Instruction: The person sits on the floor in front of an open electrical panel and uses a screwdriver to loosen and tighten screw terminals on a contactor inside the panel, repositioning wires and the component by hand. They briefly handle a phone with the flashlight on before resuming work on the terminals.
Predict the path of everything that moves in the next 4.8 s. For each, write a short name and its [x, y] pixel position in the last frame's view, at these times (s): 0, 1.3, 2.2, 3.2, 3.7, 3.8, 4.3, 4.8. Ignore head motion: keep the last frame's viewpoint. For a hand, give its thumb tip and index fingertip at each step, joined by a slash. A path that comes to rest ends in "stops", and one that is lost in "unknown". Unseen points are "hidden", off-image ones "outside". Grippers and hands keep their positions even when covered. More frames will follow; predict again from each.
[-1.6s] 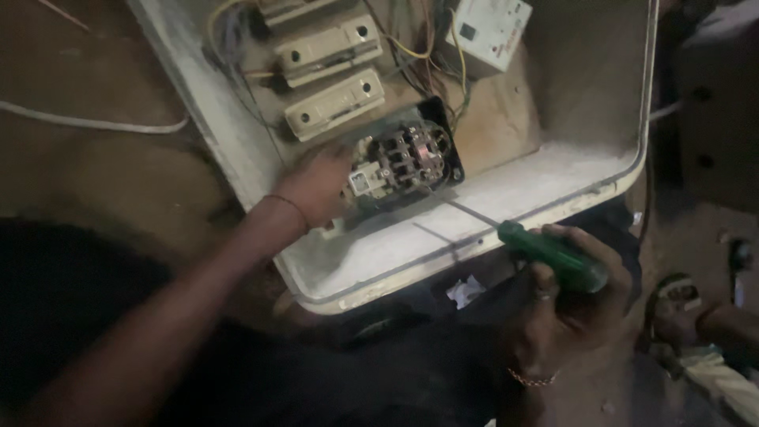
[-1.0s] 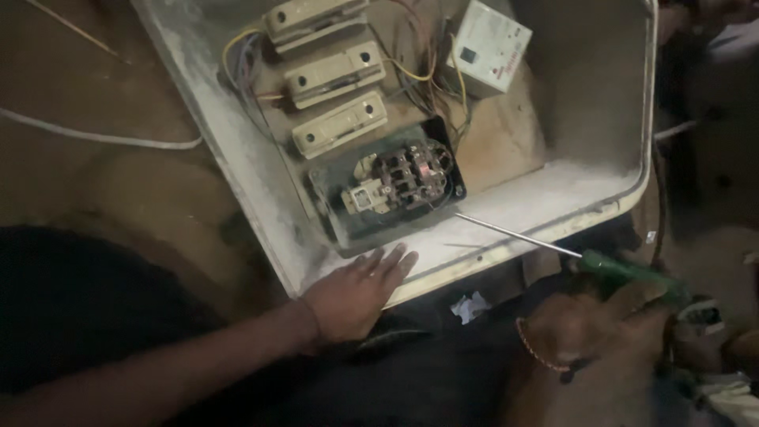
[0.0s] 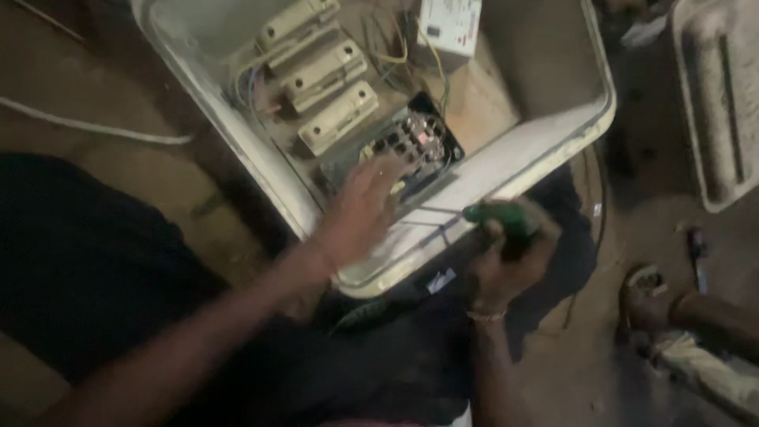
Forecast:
green-handled screwdriver: [477, 215] [447, 175] [435, 183] [431, 190] [425, 162] [418, 159] [417, 167] [414, 168]
left hand: [395, 200]/[407, 163] [380, 205]/[374, 193] [380, 205]/[376, 196] [383, 207]/[375, 200] [380, 202]/[377, 195] [375, 198]/[373, 185] [383, 209]/[368, 180] [382, 210]/[363, 181]
right hand: [494, 216]/[515, 211] [437, 178]/[474, 158] [426, 191]/[464, 167] [428, 203]/[463, 178] [416, 161]/[448, 130] [418, 153]/[432, 131] [435, 145]/[448, 137] [451, 164]/[453, 148]

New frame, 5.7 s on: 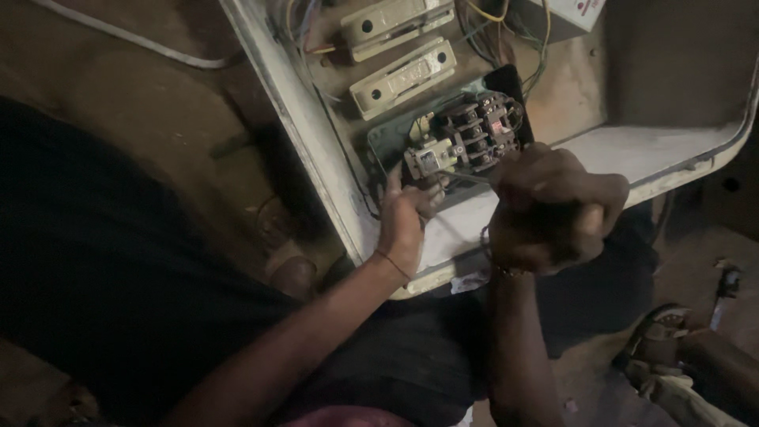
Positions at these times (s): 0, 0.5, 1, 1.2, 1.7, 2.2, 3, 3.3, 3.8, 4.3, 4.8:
green-handled screwdriver: [496, 184] [492, 194] [517, 198] [526, 206] [542, 209] [528, 216] [530, 209] [533, 207] [523, 203] [515, 211] [512, 211]
left hand: [426, 202]/[403, 161] [426, 199]/[416, 150] [443, 187]/[409, 159] [445, 187]/[412, 165] [449, 211]/[422, 168] [459, 187]/[493, 174] [448, 185]/[487, 177] [441, 178]/[491, 175] [448, 174]/[491, 170] [444, 184]/[489, 176] [441, 174]/[491, 173]
right hand: [589, 209]/[555, 184] [532, 235]/[536, 177] [549, 253]/[575, 183] [554, 224]/[569, 190] [554, 220]/[593, 196] [528, 216]/[584, 209] [504, 198]/[562, 197] [512, 191]/[565, 211] [515, 199]/[547, 188] [505, 213]/[546, 204] [506, 216]/[546, 208]

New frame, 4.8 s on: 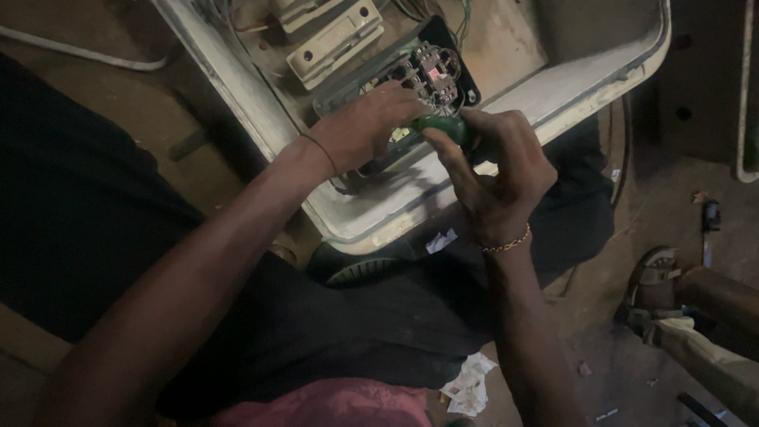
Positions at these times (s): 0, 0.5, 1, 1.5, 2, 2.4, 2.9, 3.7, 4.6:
green-handled screwdriver: [436, 125] [438, 122] [435, 122] [410, 107] [433, 111] [445, 122] [435, 135] [432, 125] [429, 122]
left hand: [384, 124]/[430, 114] [390, 125]/[428, 114] [396, 137]/[426, 119] [387, 123]/[418, 115] [387, 125]/[411, 120] [397, 120]/[409, 109] [398, 124]/[410, 117] [407, 123]/[417, 117] [407, 125]/[416, 119]
right hand: [433, 132]/[465, 114] [434, 129]/[464, 108] [427, 128]/[461, 106] [464, 92]/[428, 113] [460, 103]/[444, 103] [465, 128]/[451, 90] [435, 167]/[435, 126] [430, 139]/[443, 109] [425, 137]/[444, 108]

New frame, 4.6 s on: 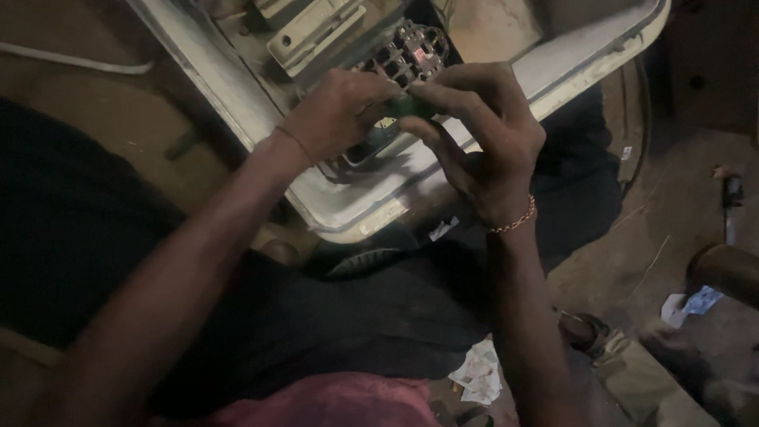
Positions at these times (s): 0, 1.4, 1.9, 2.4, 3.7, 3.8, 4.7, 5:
green-handled screwdriver: [406, 107] [406, 92] [398, 98] [398, 100] [412, 90] [410, 95] [409, 88] [411, 75]
left hand: [394, 111]/[403, 105] [393, 112]/[411, 100] [399, 115]/[411, 103] [397, 111]/[404, 105] [394, 107]/[408, 96] [395, 107]/[406, 96] [402, 108]/[408, 95] [406, 105]/[425, 90]
right hand: [403, 123]/[420, 90] [432, 107]/[422, 79] [438, 119]/[413, 109] [418, 120]/[413, 86] [416, 124]/[417, 91] [417, 129]/[419, 94] [431, 135]/[424, 85] [424, 104]/[431, 57]

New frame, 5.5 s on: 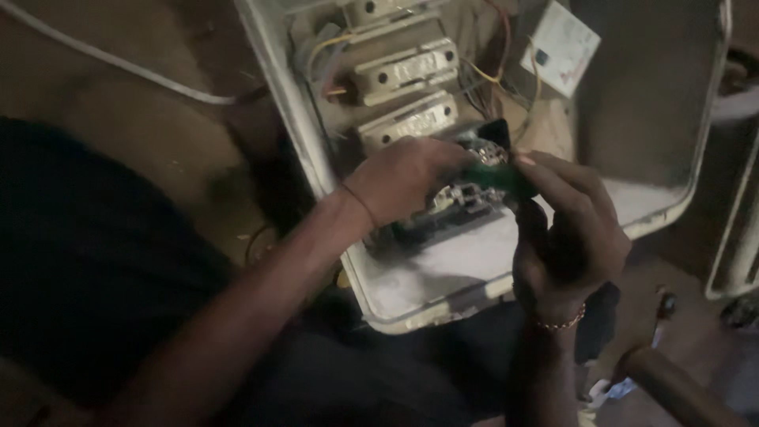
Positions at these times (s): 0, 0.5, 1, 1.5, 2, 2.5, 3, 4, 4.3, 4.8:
green-handled screwdriver: [484, 177] [469, 150] [470, 152] [479, 161] [483, 177] [485, 185] [492, 195] [566, 225] [594, 246] [604, 270]
left hand: [443, 175]/[480, 165] [431, 172]/[470, 162] [433, 172]/[464, 170] [436, 176]/[469, 175] [439, 175]/[463, 184] [449, 175]/[471, 185] [428, 172]/[454, 156] [435, 211]/[434, 176] [421, 204]/[427, 185] [423, 214]/[424, 180]
right hand: [521, 192]/[530, 166] [475, 165]/[506, 131] [479, 165]/[497, 132] [513, 201]/[517, 153] [520, 224]/[525, 186] [511, 239]/[524, 190] [521, 252]/[539, 210] [609, 293]/[665, 262] [670, 290]/[729, 287] [667, 328]/[703, 326]

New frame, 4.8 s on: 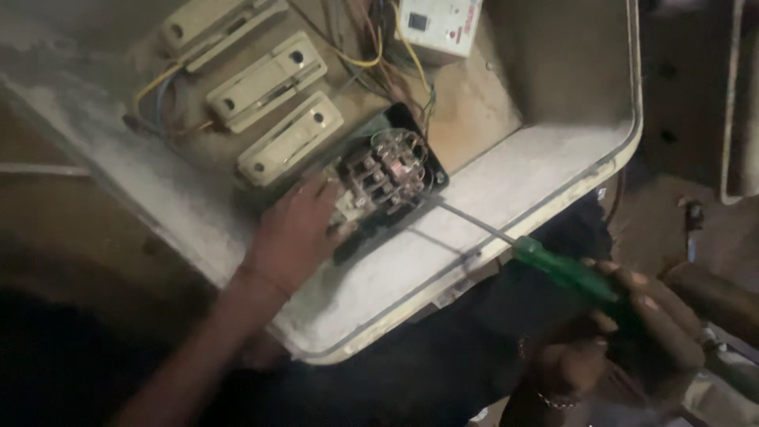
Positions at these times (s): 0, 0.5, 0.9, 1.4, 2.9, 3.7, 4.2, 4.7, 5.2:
green-handled screwdriver: [531, 253] [421, 272] [404, 265] [394, 288] [388, 301] [352, 281] [384, 273] [393, 252] [407, 235]
left hand: [348, 225]/[339, 188] [376, 230]/[393, 225] [383, 230]/[393, 222] [372, 230]/[379, 225] [380, 239]/[389, 236] [359, 231]/[375, 224] [341, 202]/[342, 190] [343, 215]/[346, 206] [357, 297]/[356, 249]
right hand: [606, 312]/[649, 299] [427, 274]/[452, 263] [438, 269]/[436, 278] [421, 298]/[419, 297] [418, 328]/[418, 317] [399, 324]/[371, 302] [376, 291]/[392, 254] [387, 262]/[399, 251] [423, 257]/[411, 230]

